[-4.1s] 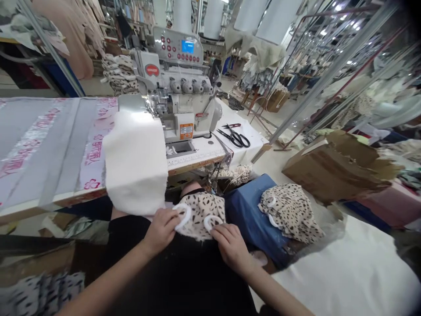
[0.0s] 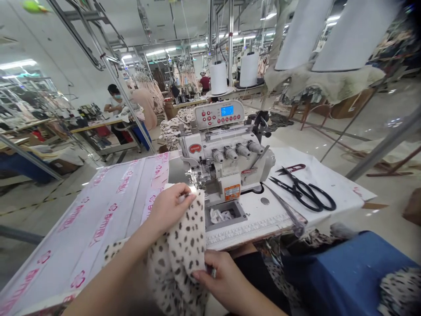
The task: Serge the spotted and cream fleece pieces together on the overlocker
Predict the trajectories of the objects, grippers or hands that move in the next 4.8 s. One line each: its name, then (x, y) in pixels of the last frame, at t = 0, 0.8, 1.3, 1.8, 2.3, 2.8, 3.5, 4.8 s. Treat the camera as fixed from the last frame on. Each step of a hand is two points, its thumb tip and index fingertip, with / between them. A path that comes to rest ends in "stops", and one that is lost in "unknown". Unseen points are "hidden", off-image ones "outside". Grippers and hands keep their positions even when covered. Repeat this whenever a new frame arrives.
spotted fleece piece: (178, 250) (182, 246) (186, 243) (191, 247) (187, 242) (181, 236) (159, 243) (151, 233)
cream fleece piece: (174, 262) (174, 262) (174, 262) (174, 262) (212, 292) (210, 285) outside outside
left hand: (193, 194)/(189, 198) (192, 188)/(190, 190) (191, 191)/(193, 188) (193, 205)/(202, 195) (187, 188)/(190, 192) (184, 173)/(188, 173) (116, 207)/(113, 195) (162, 290)/(150, 265)
right hand: (197, 272)/(205, 278) (203, 214)/(197, 197) (207, 223)/(208, 220) (209, 246)/(225, 250) (211, 264)/(220, 268) (204, 237)/(222, 244) (182, 301)/(177, 274) outside

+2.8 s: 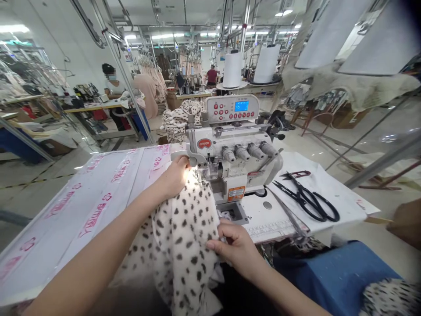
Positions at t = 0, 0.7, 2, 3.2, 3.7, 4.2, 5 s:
spotted fleece piece: (181, 237) (157, 243) (149, 231) (148, 205) (150, 246) outside outside
cream fleece piece: (212, 294) outside outside hidden hidden outside outside
left hand: (187, 169)/(192, 169) (111, 199)/(108, 186) (156, 292)/(144, 265) (91, 214)/(102, 209) unknown
right hand: (207, 240)/(225, 248) (181, 312)/(176, 278) outside unknown

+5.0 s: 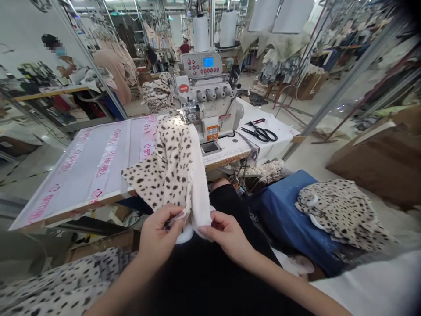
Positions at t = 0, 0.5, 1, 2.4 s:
cream fleece piece: (199, 189) (201, 185) (201, 174) (200, 165)
left hand: (183, 215)/(186, 217) (184, 216)/(187, 217) (190, 219)/(195, 216) (190, 212)/(193, 214)
right hand: (201, 230)/(199, 227) (201, 223)/(201, 221) (202, 216)/(196, 218) (208, 208)/(196, 203)

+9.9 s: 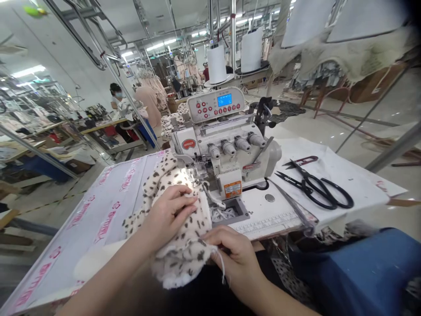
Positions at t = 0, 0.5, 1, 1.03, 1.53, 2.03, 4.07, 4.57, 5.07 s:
spotted fleece piece: (172, 224) (169, 215) (172, 211) (172, 211) (165, 207) (163, 209) hidden hidden (167, 195)
cream fleece piece: (99, 262) (96, 259) (203, 203) (204, 203) (103, 264) (100, 261) hidden hidden (195, 245)
left hand: (192, 207)/(198, 201) (196, 201)/(195, 202) (202, 198)/(196, 207) (203, 198)/(196, 208) (192, 212)/(204, 201) (190, 199)/(199, 193) unknown
right hand: (208, 248)/(202, 252) (206, 239)/(190, 240) (204, 236)/(190, 233) (204, 235)/(190, 233) (211, 236)/(200, 235) (203, 219)/(196, 219) unknown

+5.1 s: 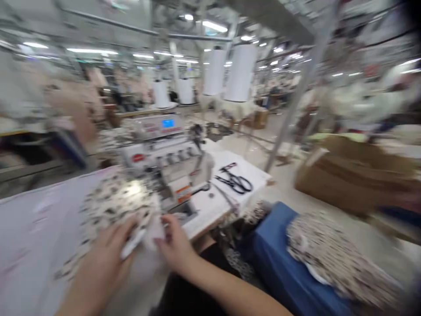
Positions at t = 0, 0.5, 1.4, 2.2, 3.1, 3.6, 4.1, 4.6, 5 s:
spotted fleece piece: (115, 211) (110, 218) (115, 206) (119, 216) (116, 212) (119, 208) (114, 206) (114, 205) (110, 200)
cream fleece piece: (148, 255) (140, 291) (137, 284) (141, 281) (146, 265) (149, 274) (148, 271) (150, 264) (149, 254)
left hand: (137, 241)/(140, 220) (139, 246)/(151, 225) (149, 206)/(150, 207) (145, 216)/(153, 206) (109, 252)/(122, 245) (144, 246)/(147, 242) (139, 228)/(152, 213) (146, 218)/(154, 208) (142, 214)/(149, 203)
right hand: (151, 244)/(152, 222) (154, 247)/(146, 248) (146, 239)/(152, 248) (150, 241)/(156, 249) (151, 241)/(150, 237) (157, 230)/(145, 230) (150, 239)/(149, 239) (151, 230)/(147, 235) (150, 230)/(147, 233)

